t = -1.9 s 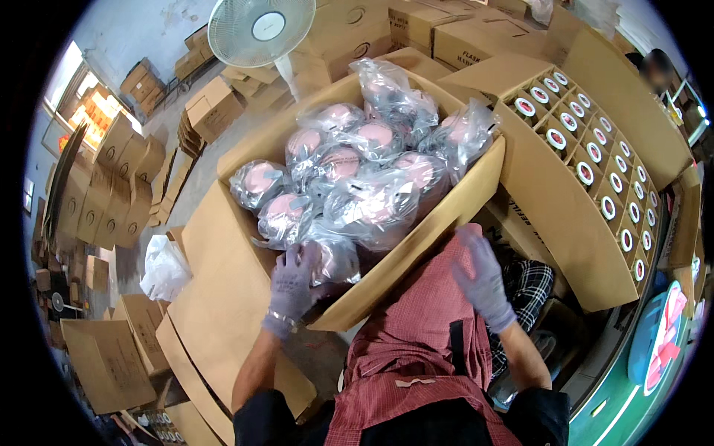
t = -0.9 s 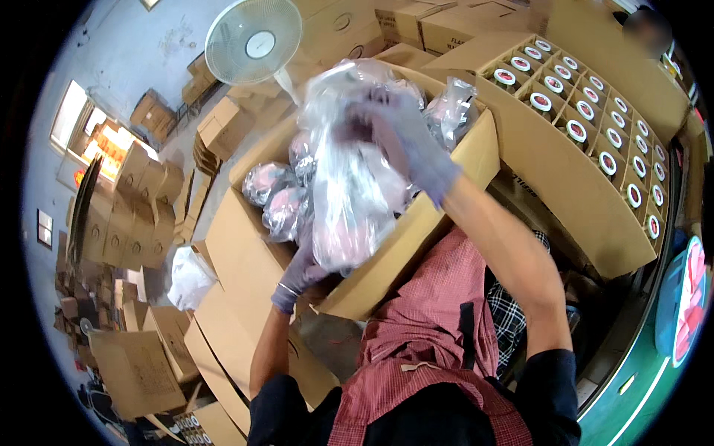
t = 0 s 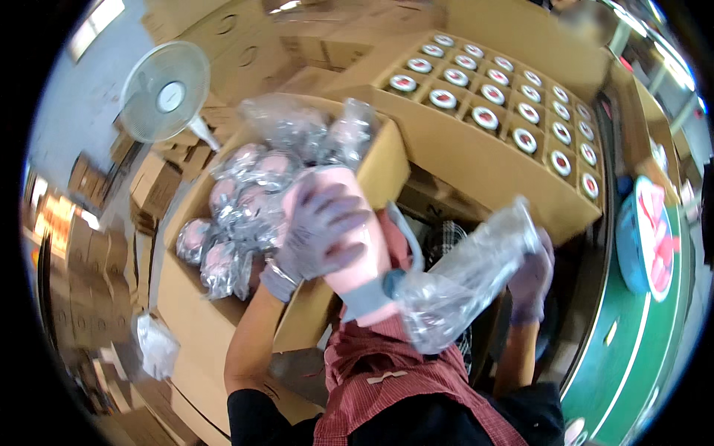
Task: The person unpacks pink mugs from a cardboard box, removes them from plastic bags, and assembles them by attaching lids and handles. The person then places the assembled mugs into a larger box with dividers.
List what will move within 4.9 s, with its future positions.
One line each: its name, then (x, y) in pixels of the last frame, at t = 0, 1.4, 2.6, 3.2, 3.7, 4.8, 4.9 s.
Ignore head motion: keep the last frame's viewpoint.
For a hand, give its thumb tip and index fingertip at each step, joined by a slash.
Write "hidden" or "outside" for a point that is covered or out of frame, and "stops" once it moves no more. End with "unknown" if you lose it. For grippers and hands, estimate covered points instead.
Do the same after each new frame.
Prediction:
pink flask body with gray handle: (348, 245) (452, 285) (450, 278) stops
round gray base lid: (318, 176) (464, 250) (471, 231) (467, 231) (465, 201) (493, 107) (493, 107)
clear plastic bag: (469, 277) (536, 305) stops
left hand: (358, 252)/(364, 222) (419, 238)/(436, 241) (450, 262)/(464, 246) (430, 232)/(437, 220) (448, 202)/(450, 200) (461, 228)/(461, 225) (461, 228)/(461, 224)
right hand: (534, 245)/(527, 231) (472, 269)/(466, 246) (472, 217)/(469, 202) (472, 231)/(475, 198) (489, 206)/(494, 195) (572, 181)/(572, 178) (573, 181)/(571, 178)

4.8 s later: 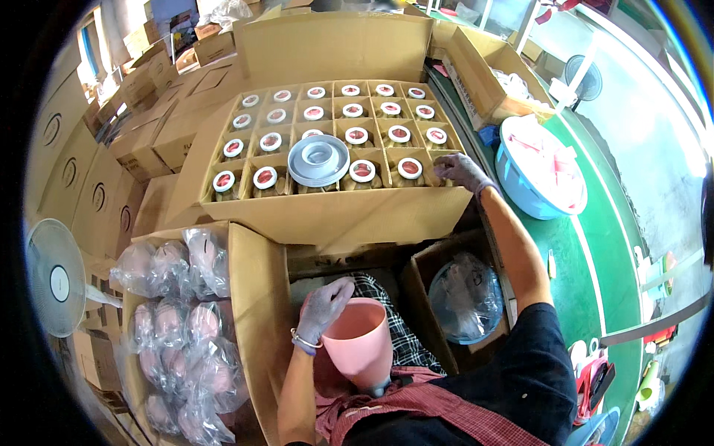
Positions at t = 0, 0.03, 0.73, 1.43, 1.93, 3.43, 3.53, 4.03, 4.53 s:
round gray base lid: (318, 161) (318, 161) (318, 161) (318, 161) (318, 161) (314, 170) (326, 201) (317, 257) (302, 239)
silver glass liner with white cap: (446, 171) (446, 169) (380, 231) (335, 311) (343, 321) (347, 323) (345, 322) stops
left hand: (349, 287)/(349, 282) (349, 287)/(349, 281) (326, 235)/(354, 223) (346, 327)/(347, 292) (350, 321)/(357, 317) (350, 328)/(347, 318) (349, 330)/(349, 322) (304, 268)/(317, 257) (294, 265)/(296, 249)
right hand: (436, 171)/(434, 165) (436, 171)/(434, 166) (409, 233)/(408, 187) (374, 287)/(365, 273) (366, 286)/(356, 273) (320, 183)/(309, 150) (332, 215)/(319, 182) (335, 269)/(334, 286) (324, 288)/(311, 271)

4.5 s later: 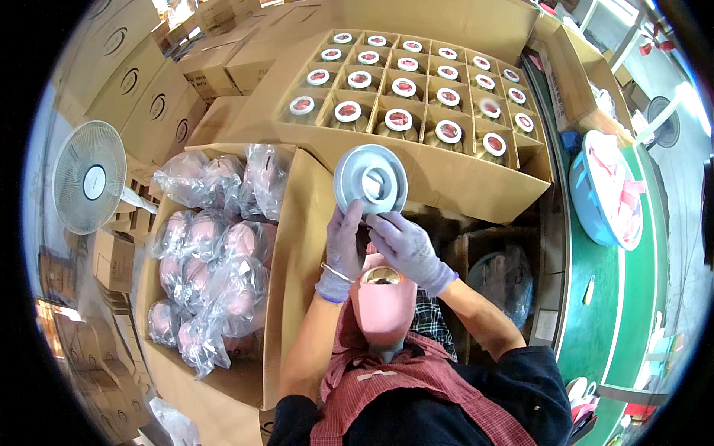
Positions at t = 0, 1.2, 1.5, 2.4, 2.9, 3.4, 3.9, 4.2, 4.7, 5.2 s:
pink flask body with gray handle: (383, 309) (385, 314) (410, 316) (406, 336) (419, 295) (425, 287) (424, 289) (427, 287) (422, 290) (390, 322)
round gray base lid: (370, 182) (389, 279) (448, 299) (452, 328) (469, 285) (472, 286) (474, 288) (473, 288) (472, 287) (431, 288)
left hand: (356, 205)/(362, 190) (374, 284)/(381, 273) (381, 283)/(377, 274) (378, 309)/(385, 311) (360, 283)/(358, 280) (387, 289)/(388, 275) (383, 286)/(386, 271) (398, 285)/(398, 271) (395, 288)/(397, 272) (367, 298)/(375, 299)
right hand: (378, 237)/(372, 216) (383, 269)/(369, 258) (443, 291)/(433, 265) (452, 347)/(428, 295) (466, 269)/(456, 246) (471, 251)/(452, 247) (472, 253)/(449, 255) (474, 247)/(453, 247) (465, 248)/(443, 248) (452, 296)/(432, 284)

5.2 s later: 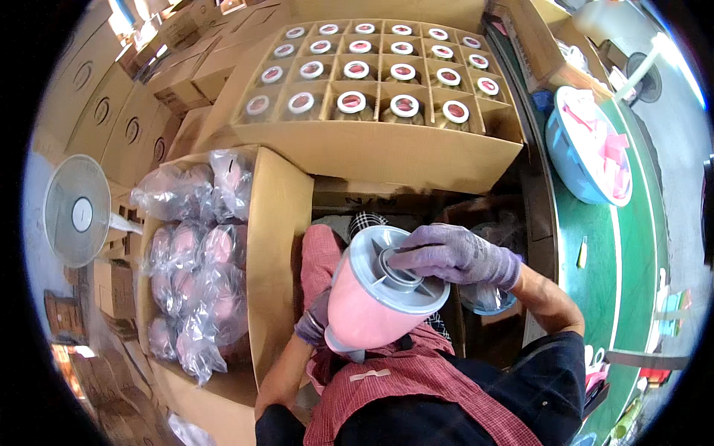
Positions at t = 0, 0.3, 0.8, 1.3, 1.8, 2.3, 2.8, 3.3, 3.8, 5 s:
pink flask body with gray handle: (370, 307) (355, 341) (362, 293) (367, 298) (367, 298) (367, 298) (367, 298) (343, 231) (519, 245) (646, 276)
round gray base lid: (399, 268) (381, 314) (350, 259) (364, 264) (364, 264) (364, 264) (364, 264) hidden hidden hidden
clear plastic bag: (218, 299) (218, 299) (218, 299) (179, 261) (308, 187) (338, 210) (373, 253) (349, 224) (525, 226) (651, 273)
pink flask body with gray handle: (225, 307) (225, 307) (225, 307) (225, 307) (225, 307) (225, 307) (225, 307) (225, 307) (225, 307) (236, 293)
left hand: (347, 285)/(355, 285) (361, 295)/(373, 290) (315, 333)/(300, 316) (130, 239)/(139, 236) (314, 235)/(292, 209) (295, 224)/(306, 212) (330, 330)/(322, 300) (354, 299)/(339, 271) (401, 239)/(399, 192) (241, 297)/(209, 266)
right hand: (421, 274)/(396, 263) (399, 316)/(372, 303) (370, 255)/(360, 255) (279, 281)/(241, 238) (332, 164)/(332, 147) (389, 192)/(395, 171) (405, 317)/(401, 310) (344, 283)/(346, 273) (577, 222)/(575, 211) (483, 187)/(496, 150)

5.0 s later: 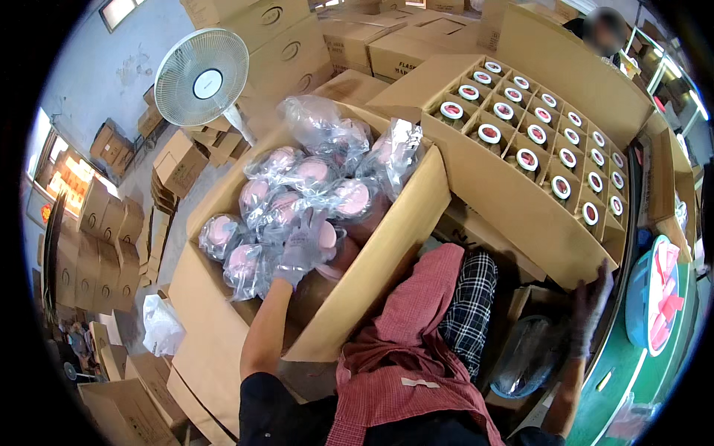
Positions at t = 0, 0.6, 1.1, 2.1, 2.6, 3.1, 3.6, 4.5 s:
pink flask body with gray handle: (332, 248) (475, 239) (458, 313) (467, 305) (469, 307) stops
round gray base lid: hidden (521, 190) (472, 280) (477, 279) (481, 279) (484, 275) (497, 217) (526, 158)
silver glass liner with white cap: (588, 215) (588, 215) (588, 215) (588, 215) (588, 215) (588, 215) (588, 215) (603, 202)
left hand: (331, 253)/(321, 210) (400, 302)/(401, 271) (460, 255)/(473, 263) (457, 261)/(467, 251) (454, 259)/(464, 258) (464, 281)/(474, 259) (483, 265)/(487, 222) (497, 245)/(503, 240)
right hand: (580, 284)/(604, 261) (523, 229)/(520, 217) (466, 293)/(471, 277) (463, 303)/(463, 263) (467, 332)/(471, 266) (489, 297)/(489, 267) (503, 219)/(500, 200) (601, 212)/(621, 181)

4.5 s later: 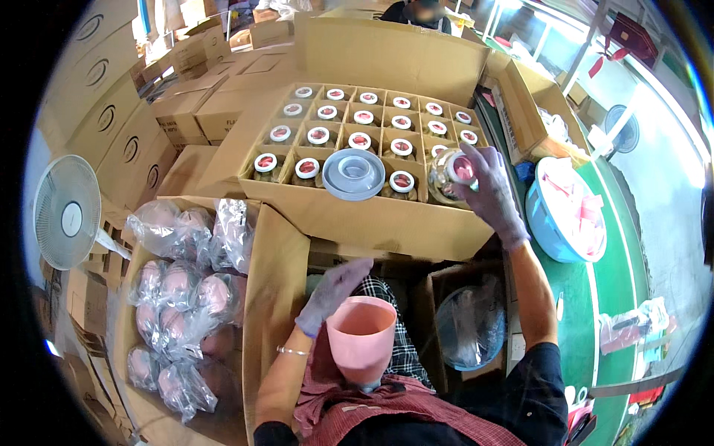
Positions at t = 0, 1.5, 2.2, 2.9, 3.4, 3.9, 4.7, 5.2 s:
pink flask body with gray handle: (361, 340) (361, 340) (361, 340) (359, 349) (384, 366) (393, 333) (398, 337) (403, 328)
round gray base lid: (354, 174) (356, 173) (350, 285) (361, 316) (424, 356) (435, 321) (440, 324) (444, 317)
silver glass liner with white cap: (453, 176) (356, 322) (350, 320) hidden hidden hidden hidden hidden
left hand: (361, 272)/(369, 260) (359, 329)/(359, 317) (346, 305)/(348, 278) (334, 308)/(343, 297) (339, 355)/(340, 351) (343, 313)/(339, 311) (352, 318)/(344, 317) (358, 327)/(355, 321)
right hand: (456, 185)/(464, 146) (350, 178)/(344, 154) (375, 285)/(368, 271) (364, 313)/(354, 297) (424, 362)/(420, 341) (436, 318)/(436, 291) (440, 305)/(426, 289) (436, 292)/(417, 289)

